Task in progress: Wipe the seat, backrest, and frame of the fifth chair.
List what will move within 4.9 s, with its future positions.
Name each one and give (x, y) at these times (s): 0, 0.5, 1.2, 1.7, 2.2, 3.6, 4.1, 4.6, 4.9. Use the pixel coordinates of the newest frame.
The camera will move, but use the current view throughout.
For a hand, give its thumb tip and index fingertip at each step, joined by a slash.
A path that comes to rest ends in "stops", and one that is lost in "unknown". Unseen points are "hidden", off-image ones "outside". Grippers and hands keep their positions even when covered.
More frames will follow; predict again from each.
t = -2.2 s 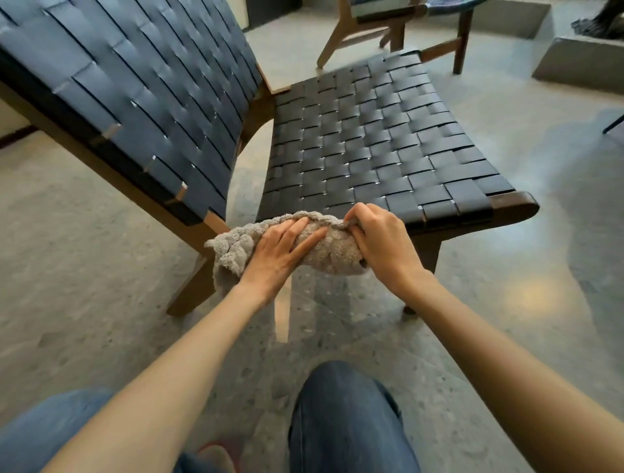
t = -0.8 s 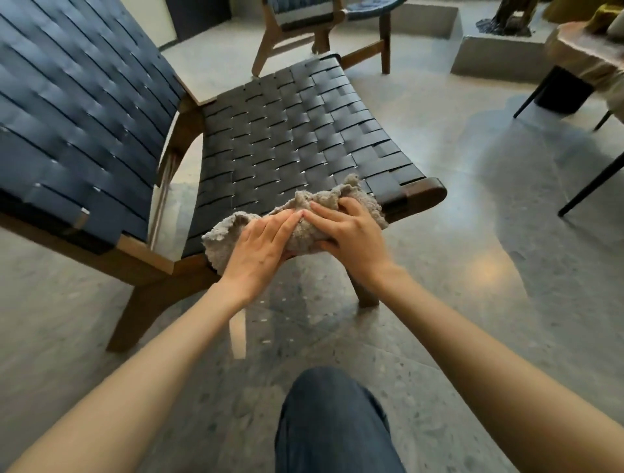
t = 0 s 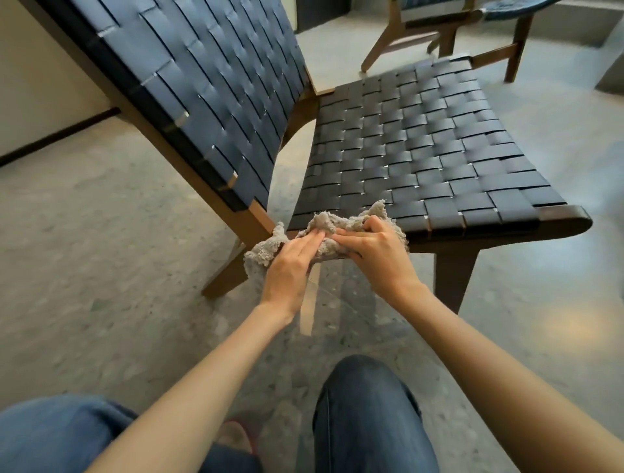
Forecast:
grey fluffy cleaning cloth: (326, 239) (419, 269) (449, 268) (445, 266) (442, 280) (447, 279) (470, 230) (383, 246) (316, 254)
left hand: (303, 258)/(318, 224) (383, 274)/(406, 268) (447, 270)/(434, 244) (448, 268)/(431, 243) (447, 283)/(434, 262) (450, 278)/(439, 259) (482, 249)/(498, 220) (378, 250)/(379, 233) (308, 258)/(307, 241)
right hand: (345, 251)/(336, 235) (453, 289)/(460, 266) (457, 281)/(478, 255) (463, 274)/(484, 246) (455, 282)/(471, 261) (472, 283)/(495, 264) (549, 227)/(578, 202) (421, 244)/(419, 221) (341, 247)/(331, 236)

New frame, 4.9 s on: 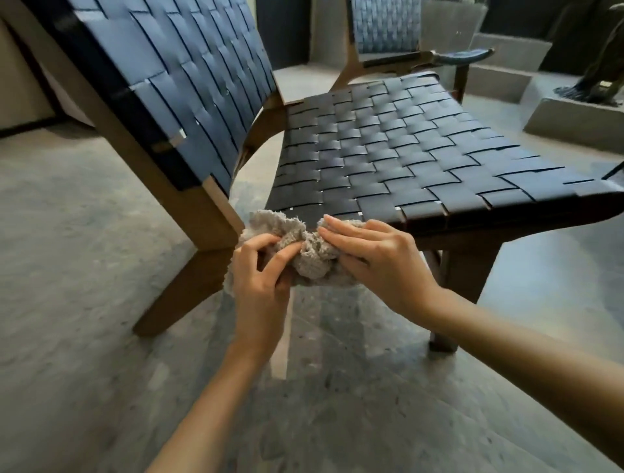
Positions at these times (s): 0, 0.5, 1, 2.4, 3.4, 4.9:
grey fluffy cleaning cloth: (300, 254) (182, 289) (207, 282) (164, 323) (223, 306) hidden
left hand: (289, 261)/(288, 238) (144, 295)/(159, 268) (171, 271)/(167, 250) (159, 311)/(165, 292) (221, 301)/(221, 296) unknown
right hand: (335, 242)/(322, 227) (210, 308)/(212, 290) (245, 289)/(268, 296) (177, 319)/(169, 312) (243, 311)/(247, 300) unknown

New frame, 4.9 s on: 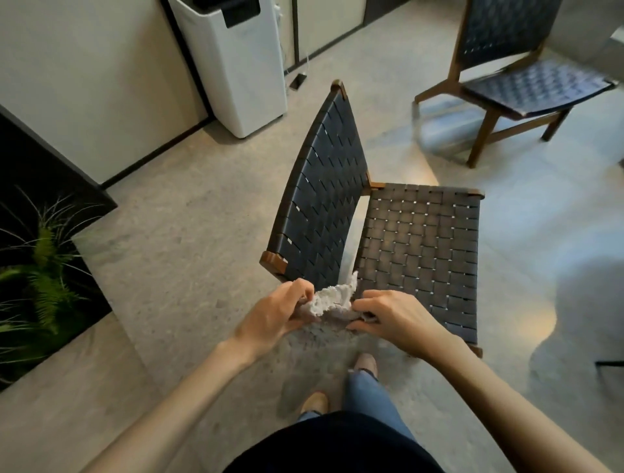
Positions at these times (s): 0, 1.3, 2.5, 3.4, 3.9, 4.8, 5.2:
grey fluffy cleaning cloth: (331, 302) (266, 203) (288, 226) (325, 217) (298, 225) (311, 237) (332, 270)
left hand: (310, 320)/(313, 296) (210, 185)/(207, 184) (277, 230)/(264, 218) (303, 213)/(308, 203) (271, 211)/(276, 199) (294, 211)/(293, 191) (295, 212)/(295, 191)
right hand: (346, 320)/(346, 309) (304, 147)/(300, 143) (300, 196)/(297, 172) (327, 218)/(337, 212) (282, 221)/(290, 207) (304, 235)/(317, 225) (326, 268)/(334, 267)

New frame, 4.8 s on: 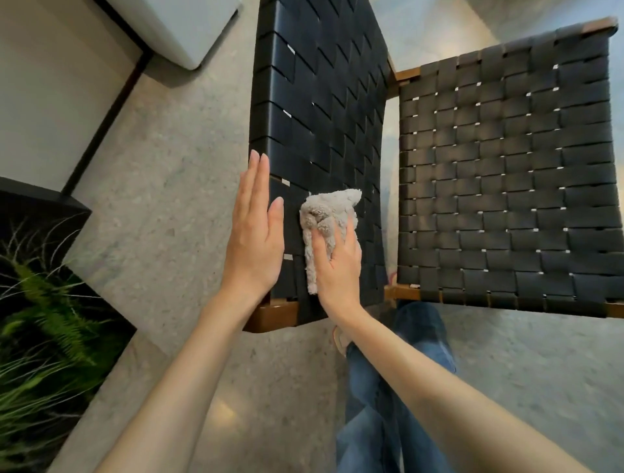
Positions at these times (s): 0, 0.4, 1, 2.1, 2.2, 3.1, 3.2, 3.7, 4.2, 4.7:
grey fluffy cleaning cloth: (328, 229) (372, 244) (333, 239) (373, 265) (362, 262) (347, 187) (358, 195) (302, 129) (360, 184) (369, 178)
left hand: (279, 195)/(262, 151) (280, 196)/(265, 150) (280, 195)/(266, 150) (303, 215)/(304, 191) (294, 205)/(300, 177) (291, 147)/(273, 97) (285, 143)/(267, 96) (263, 141)/(259, 109) (306, 150)/(305, 113) (322, 169)/(332, 138)
right hand: (313, 228)/(332, 205) (363, 245)/(375, 236) (302, 241)/(304, 214) (368, 261)/(376, 254) (356, 263)/(359, 252) (333, 196)/(339, 169) (348, 198)/(359, 176) (287, 142)/(286, 114) (354, 179)/(363, 172) (354, 181)/(364, 165)

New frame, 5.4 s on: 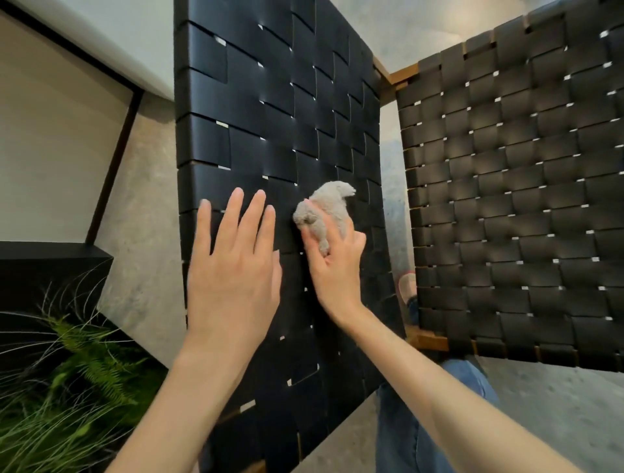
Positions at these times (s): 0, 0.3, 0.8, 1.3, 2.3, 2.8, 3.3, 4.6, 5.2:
grey fluffy cleaning cloth: (325, 212) (207, 121) (326, 159) (385, 209) (309, 91) (378, 160) (270, 21) (372, 108) outside
left hand: (271, 251)/(260, 204) (202, 228)/(158, 163) (257, 195)/(254, 146) (289, 191)/(291, 157) (242, 114)/(237, 46) (265, 114)/(269, 80) (216, 63)/outside (257, 43)/(254, 10) (253, 43)/outside
right hand: (303, 225)/(307, 196) (177, 156)/(174, 117) (308, 172)/(315, 149) (380, 194)/(391, 196) (288, 91)/(305, 70) (372, 144)/(382, 155) (247, 23)/outside (370, 90)/(382, 97) outside

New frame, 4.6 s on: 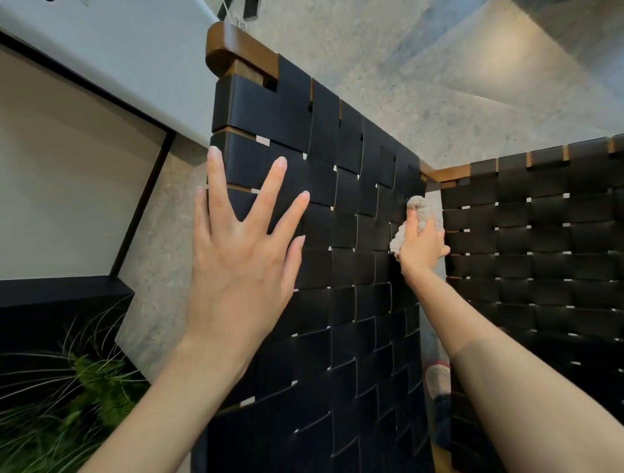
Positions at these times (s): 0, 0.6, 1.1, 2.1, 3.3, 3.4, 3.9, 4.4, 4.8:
grey fluffy cleaning cloth: (415, 224) (310, 101) (396, 170) outside (330, 330) (301, 313) outside outside outside
left hand: (296, 233)/(296, 188) (292, 232)/(243, 163) (289, 229)/(245, 163) outside outside outside outside outside outside
right hand: (416, 210)/(427, 210) (292, 111)/(295, 68) (387, 156)/(400, 146) outside (311, 347)/(305, 285) (286, 334)/(276, 278) outside outside outside

